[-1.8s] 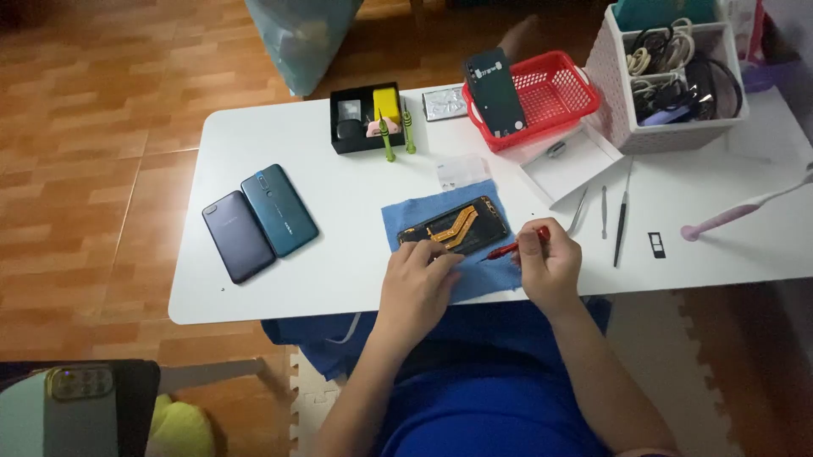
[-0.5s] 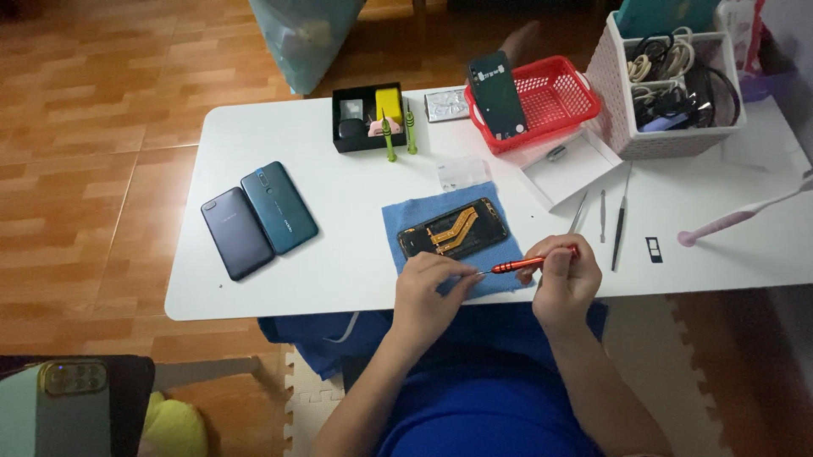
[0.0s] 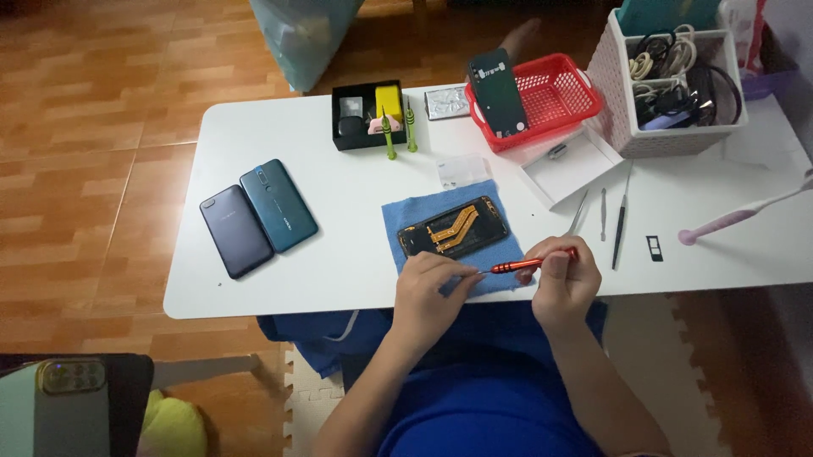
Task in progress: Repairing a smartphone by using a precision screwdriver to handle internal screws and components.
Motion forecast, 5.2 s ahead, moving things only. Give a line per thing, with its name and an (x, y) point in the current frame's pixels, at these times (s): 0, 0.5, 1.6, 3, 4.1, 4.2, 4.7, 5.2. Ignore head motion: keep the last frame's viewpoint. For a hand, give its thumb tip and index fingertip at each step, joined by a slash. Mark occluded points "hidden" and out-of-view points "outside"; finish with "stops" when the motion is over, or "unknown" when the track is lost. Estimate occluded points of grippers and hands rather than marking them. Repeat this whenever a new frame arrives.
red precision screwdriver: (526, 263) (513, 272) (464, 232) (438, 237) stops
left hand: (479, 274)/(476, 269) (473, 280)/(470, 280) (427, 275)/(415, 251) (447, 259)/(447, 241) (450, 258)/(433, 207) (449, 261)/(438, 204) (441, 262)/(438, 207) (440, 257)/(431, 204)
right hand: (560, 252)/(535, 259) (530, 259)/(516, 272) (457, 227)/(460, 240) (431, 231)/(417, 209) (426, 236)/(413, 213) (431, 233)/(418, 213) stops

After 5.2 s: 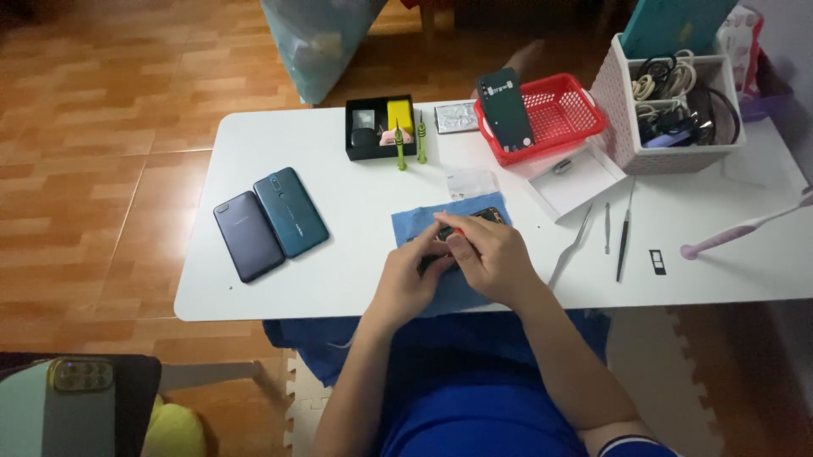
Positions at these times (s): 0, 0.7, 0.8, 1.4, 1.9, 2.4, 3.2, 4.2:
red precision screwdriver: (452, 237) (452, 240) (452, 240) (452, 240) (451, 240) (507, 194) (481, 200) (467, 246)
left hand: (451, 264)/(445, 211) (462, 274)/(451, 222) (461, 265)/(450, 223) (452, 267)/(451, 217) (454, 267)/(454, 217) (441, 284)/(419, 229) (442, 281)/(422, 234) (429, 263)/(417, 243)
right hand: (448, 233)/(436, 214) (447, 236)/(433, 219) (448, 239)/(433, 219) (445, 237)/(430, 217) (448, 235)/(433, 216) (514, 191)/(511, 191) (482, 201)/(480, 197) (487, 242)/(476, 241)

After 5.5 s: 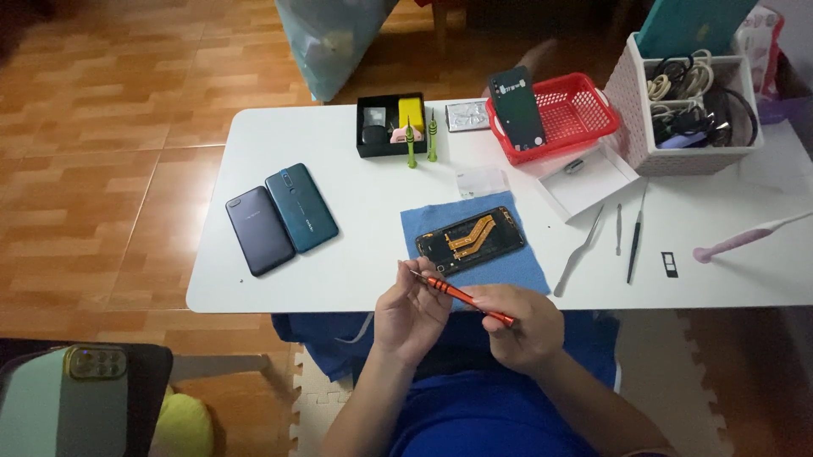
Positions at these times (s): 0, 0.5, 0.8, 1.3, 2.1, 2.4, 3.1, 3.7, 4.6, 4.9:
red precision screwdriver: (462, 297) (458, 301) (458, 305) (476, 275) (451, 227) (453, 227) (467, 224) (466, 224) (449, 223) (449, 221)
left hand: (402, 262)/(412, 266) (403, 267)/(412, 268) (406, 274)/(412, 274) (446, 283)/(446, 273) (411, 270)/(406, 259) (413, 272)/(407, 260) (412, 270)/(407, 260) (413, 272)/(407, 259) (453, 242)/(455, 245) (449, 244)/(447, 234)
right hand: (483, 324)/(479, 303) (473, 333)/(471, 309) (477, 336)/(468, 314) (490, 293)/(485, 277) (445, 216)/(451, 229) (444, 217)/(452, 230) (468, 204)/(472, 220) (462, 208)/(468, 225) (443, 220)/(448, 218) (442, 219)/(438, 199)

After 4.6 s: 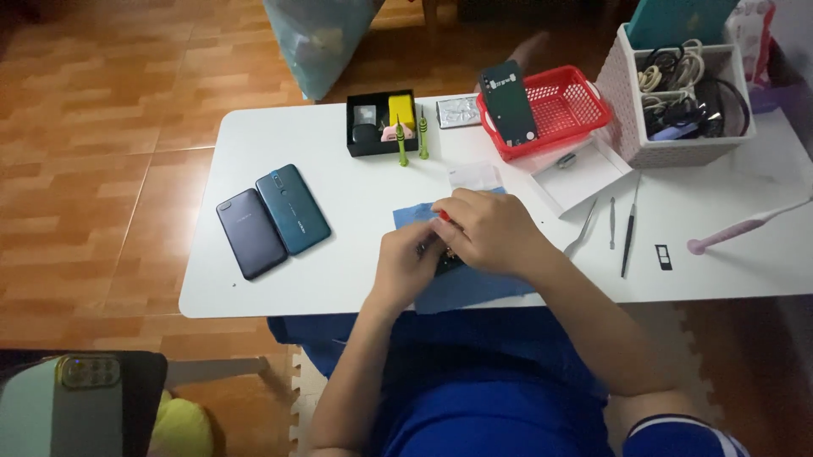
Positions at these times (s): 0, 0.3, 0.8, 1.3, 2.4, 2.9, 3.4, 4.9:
left hand: (446, 240)/(448, 243) (442, 242)/(440, 232) (447, 241)/(449, 238) (449, 250)/(457, 233) (450, 241)/(444, 207) (448, 245)/(448, 237) stops
right hand: (434, 218)/(440, 215) (433, 218)/(429, 197) (431, 216)/(425, 198) (433, 218)/(428, 201) (430, 220)/(423, 203) (431, 217)/(427, 198) (432, 217)/(426, 198) (432, 223)/(422, 203)

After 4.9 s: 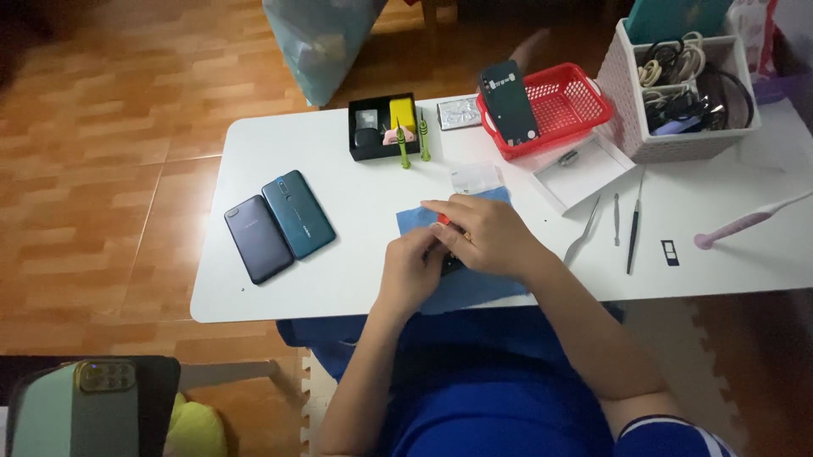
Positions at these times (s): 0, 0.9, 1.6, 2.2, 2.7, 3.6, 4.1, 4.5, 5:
red precision screwdriver: (442, 223) (492, 157) (487, 171) (489, 170) (460, 207) (449, 223) (448, 225) (447, 224) (444, 230)
left hand: (449, 245)/(455, 241) (444, 277)/(424, 236) (445, 277)/(425, 235) (443, 276)/(424, 236) (432, 265)/(425, 244) (428, 263)/(419, 261) stops
right hand: (433, 223)/(423, 204) (498, 146)/(496, 151) (490, 152)/(491, 165) (494, 152)/(493, 161) (468, 177)/(464, 194) (456, 193)/(451, 210) (454, 196)/(449, 213) (453, 197)/(448, 212) (444, 214)/(443, 224)

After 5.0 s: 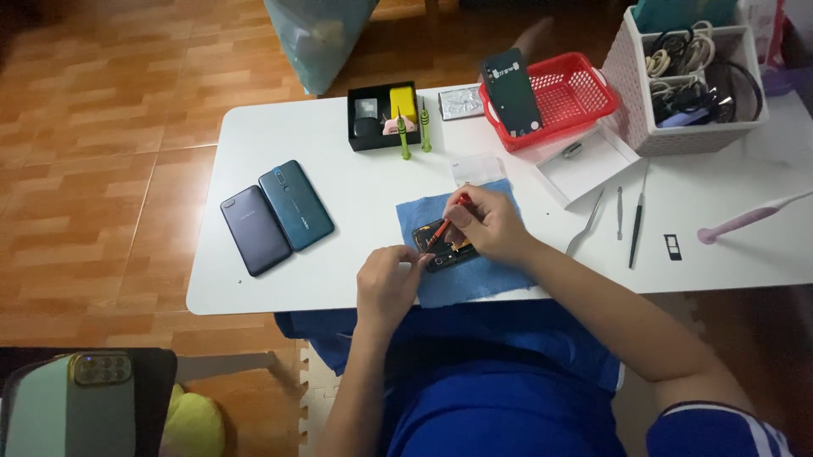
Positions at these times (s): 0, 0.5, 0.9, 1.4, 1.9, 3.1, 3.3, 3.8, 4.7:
red precision screwdriver: (446, 225) (447, 215) (443, 216) (439, 218) (438, 221) (412, 218) stops
left hand: (423, 257)/(414, 256) (428, 259)/(410, 242) (430, 256)/(409, 242) (429, 257)/(411, 239) (431, 257)/(416, 237) (422, 236)/(419, 221) (426, 240)/(429, 216) (430, 237)/(418, 215) (435, 240)/(423, 217)
right hand: (446, 208)/(445, 219) (449, 197)/(447, 210) (440, 200)/(442, 212) (438, 202)/(439, 213) (437, 210)/(439, 217) (404, 218)/(389, 195) (407, 216)/(390, 191) (405, 220)/(386, 191) (403, 221)/(387, 195)

